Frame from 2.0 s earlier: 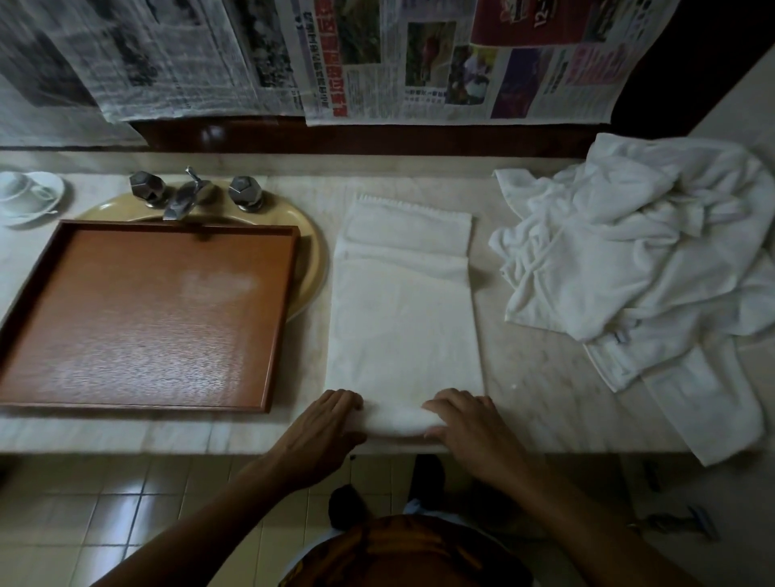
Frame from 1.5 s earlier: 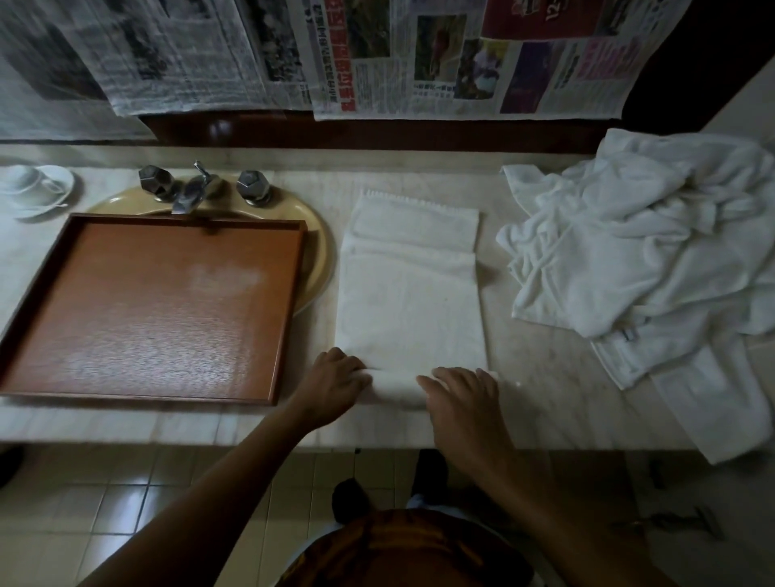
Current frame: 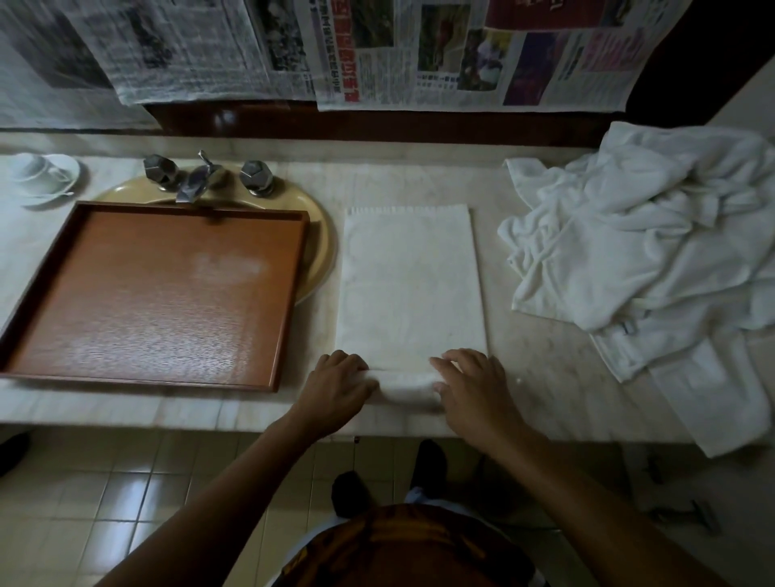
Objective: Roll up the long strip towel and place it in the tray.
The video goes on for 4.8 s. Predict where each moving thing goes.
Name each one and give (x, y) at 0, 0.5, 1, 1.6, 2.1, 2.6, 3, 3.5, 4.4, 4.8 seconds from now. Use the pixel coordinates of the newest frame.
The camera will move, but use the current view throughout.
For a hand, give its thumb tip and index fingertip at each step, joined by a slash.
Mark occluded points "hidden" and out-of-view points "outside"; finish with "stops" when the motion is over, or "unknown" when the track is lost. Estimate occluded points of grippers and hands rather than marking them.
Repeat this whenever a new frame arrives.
wide white towel: (411, 312) (412, 306) (411, 308) (412, 324) (413, 316) (413, 314) (416, 343) (417, 338) (416, 370) (415, 371)
left hand: (370, 379)/(366, 379) (391, 421)/(401, 362) (363, 392)/(369, 339) (363, 383)/(357, 365) (400, 401)/(398, 350) (369, 375)/(367, 338) (366, 388)/(355, 375) (387, 377)/(374, 342) (396, 426)/(398, 378) (394, 385)/(383, 379)
right hand: (440, 388)/(431, 360) (430, 413)/(426, 353) (433, 403)/(430, 351) (430, 383)/(432, 363) (428, 410)/(424, 356) (429, 374)/(420, 327) (420, 417)/(430, 371) (432, 420)/(426, 366) (426, 429)/(431, 377) (425, 386)/(434, 377)

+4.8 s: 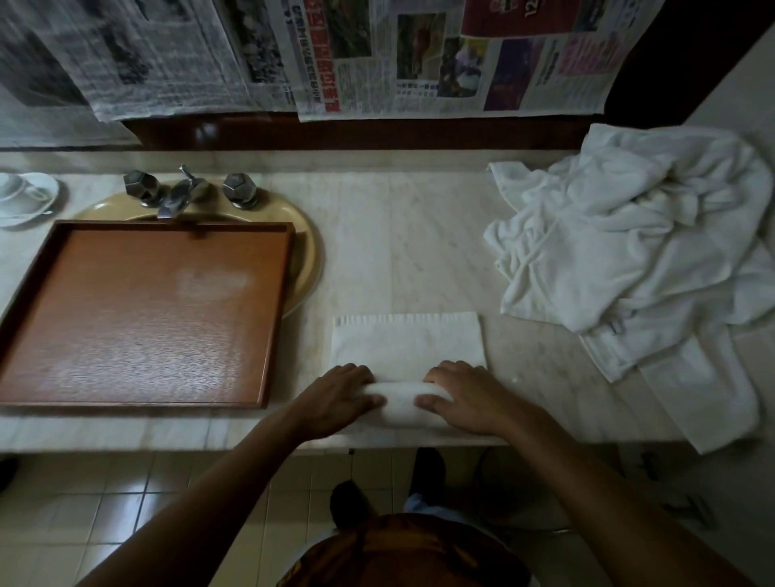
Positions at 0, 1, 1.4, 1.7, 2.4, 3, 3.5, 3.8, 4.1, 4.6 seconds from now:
wide white towel: (406, 381) (405, 384) (399, 371) (397, 359) (417, 346) (381, 303) (209, 306) (186, 308) (203, 314) (196, 313)
left hand: (385, 396)/(374, 390) (369, 417)/(372, 361) (372, 371)/(361, 358) (363, 345)/(342, 333) (364, 315)/(361, 322) (302, 291)/(297, 289) (166, 342)/(171, 351) (206, 376)/(181, 371) (227, 358)/(225, 343) (227, 341)/(223, 299)
right hand: (416, 396)/(426, 386) (417, 419)/(418, 364) (416, 368)/(415, 341) (412, 401)/(401, 335) (427, 380)/(407, 322) (456, 273)/(441, 286) (283, 226)/(288, 231) (215, 213)/(250, 215) (223, 207)/(260, 223) (255, 291)/(276, 270)

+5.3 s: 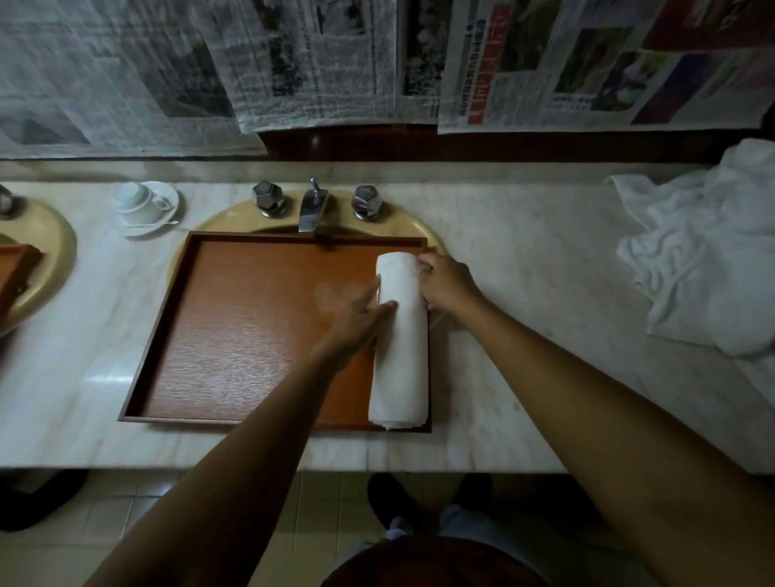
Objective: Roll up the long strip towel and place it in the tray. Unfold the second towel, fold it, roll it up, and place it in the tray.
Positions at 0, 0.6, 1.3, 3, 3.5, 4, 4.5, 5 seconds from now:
thin white hand towel: hidden hidden hidden outside outside (637, 324) (583, 393) (625, 370)
crumpled white bathrobe: (708, 257) (708, 257) (708, 257) (708, 257) (708, 257) outside outside outside
left hand: (394, 302)/(380, 277) (384, 273)/(382, 251) (389, 284)/(375, 261) (707, 272)/(711, 270) unknown
right hand: (421, 263)/(419, 253) (367, 373)/(429, 317) (394, 385)/(433, 336) outside outside (762, 320)/(761, 316) (636, 324)/(673, 280) (738, 232)/(739, 215)

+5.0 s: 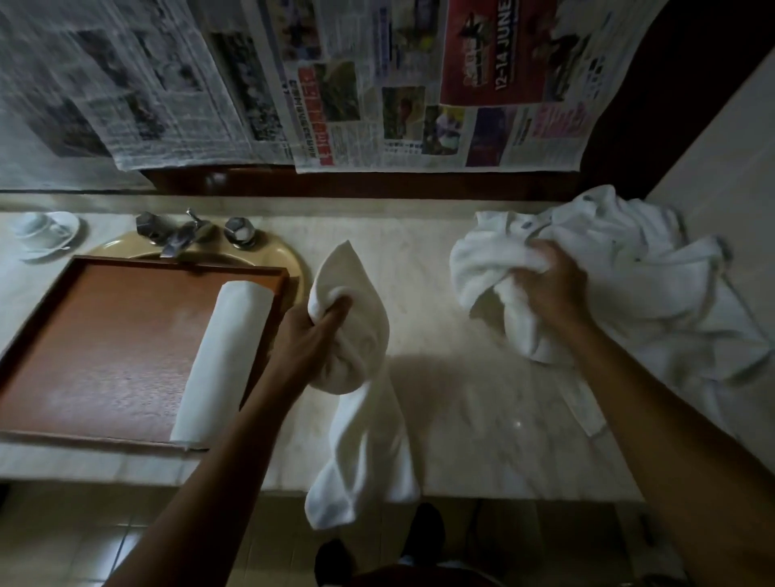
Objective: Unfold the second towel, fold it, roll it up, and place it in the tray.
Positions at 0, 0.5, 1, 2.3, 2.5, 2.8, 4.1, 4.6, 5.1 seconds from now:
thin white hand towel: (357, 385) (381, 380) (359, 443) outside outside (340, 558) (393, 369) (394, 336) (395, 330)
left hand: (348, 291)/(347, 309) (386, 289)/(384, 303) (374, 384)/(372, 385) (233, 485)/(235, 434) (303, 520)/(307, 499) (272, 500)/(255, 516) (304, 239)/(305, 241) (323, 200)/(326, 196) (366, 240)/(359, 221)
right hand: (518, 263)/(524, 248) (625, 319)/(651, 290) (388, 377)/(393, 353) (314, 488)/(342, 481) (282, 495)/(280, 523) (450, 448)/(460, 473) (487, 249)/(496, 266) (460, 208)/(466, 218) (405, 247)/(416, 226)

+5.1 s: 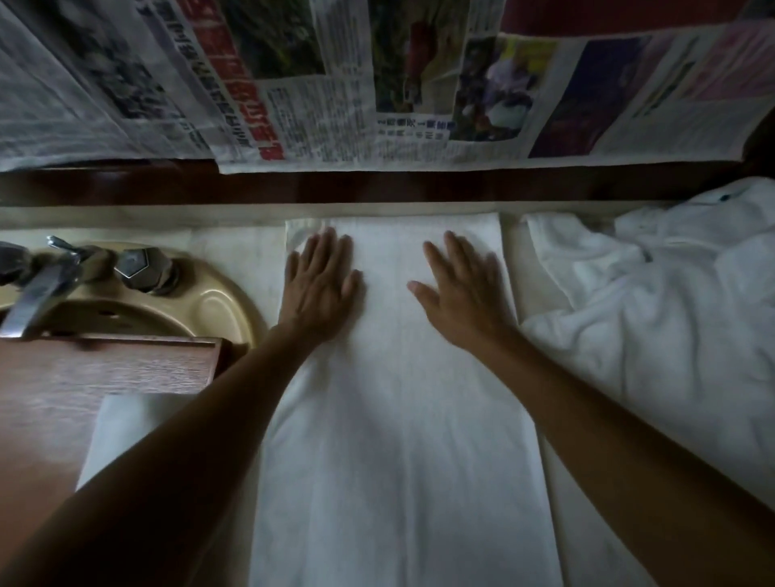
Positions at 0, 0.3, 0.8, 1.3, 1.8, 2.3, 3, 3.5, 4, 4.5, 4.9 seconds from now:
thin white hand towel: (406, 418) (404, 424) (402, 464) (398, 493) (395, 513) (397, 518) (400, 479) (405, 466) (398, 493) (367, 489) (367, 477)
left hand: (354, 271)/(342, 235) (336, 272)/(317, 234) (358, 373)/(344, 325) (361, 500)/(344, 438) outside/(318, 540) outside/(324, 545) (546, 522)/(519, 469) (579, 514)/(541, 489) (511, 508)/(497, 524) (308, 503)/(311, 515) (300, 505)/(297, 522)
right hand: (417, 282)/(432, 242) (444, 279)/(468, 240) (455, 360)/(476, 313) (435, 480)/(449, 423) outside/(490, 527) outside/(483, 535) (509, 274)/(513, 255) (503, 225)/(510, 217) (464, 218)/(448, 205) (318, 240)/(325, 232) (318, 246)/(331, 246)

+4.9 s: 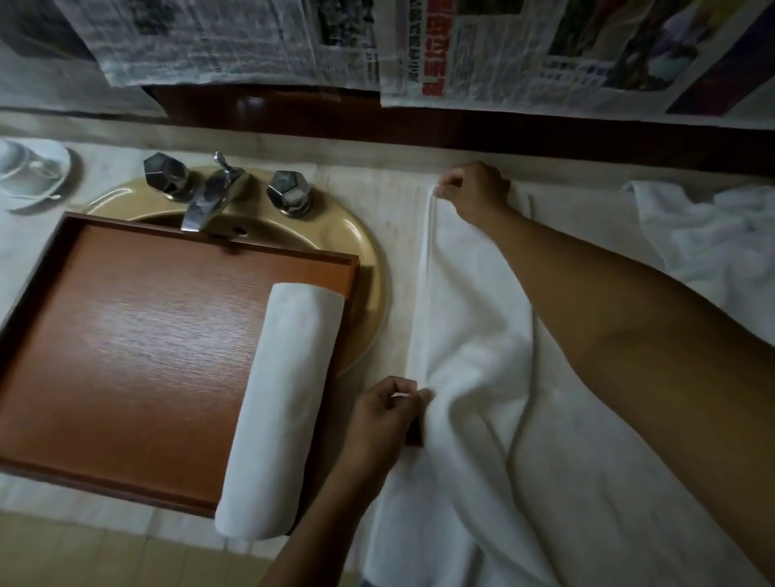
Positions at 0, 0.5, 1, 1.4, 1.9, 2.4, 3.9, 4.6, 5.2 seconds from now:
thin white hand towel: (472, 387) (470, 390) (473, 391) (463, 391) (469, 397) (457, 402) (461, 421) (476, 439) (472, 434)
left hand: (427, 394)/(422, 408) (418, 397)/(410, 404) (440, 435)/(432, 441) (411, 429)/(401, 437) (445, 463)/(454, 461) (394, 454)/(394, 460) (383, 506)/(378, 508) (391, 570)/(383, 569) (413, 571)/(402, 529)
right hand: (433, 190)/(442, 192) (435, 188)/(447, 183) (435, 261)/(432, 230) (433, 260)/(433, 228) (436, 330)/(425, 293) (432, 332)/(425, 295) (501, 500)/(524, 502) (508, 536)/(522, 521) (519, 550)/(529, 509)

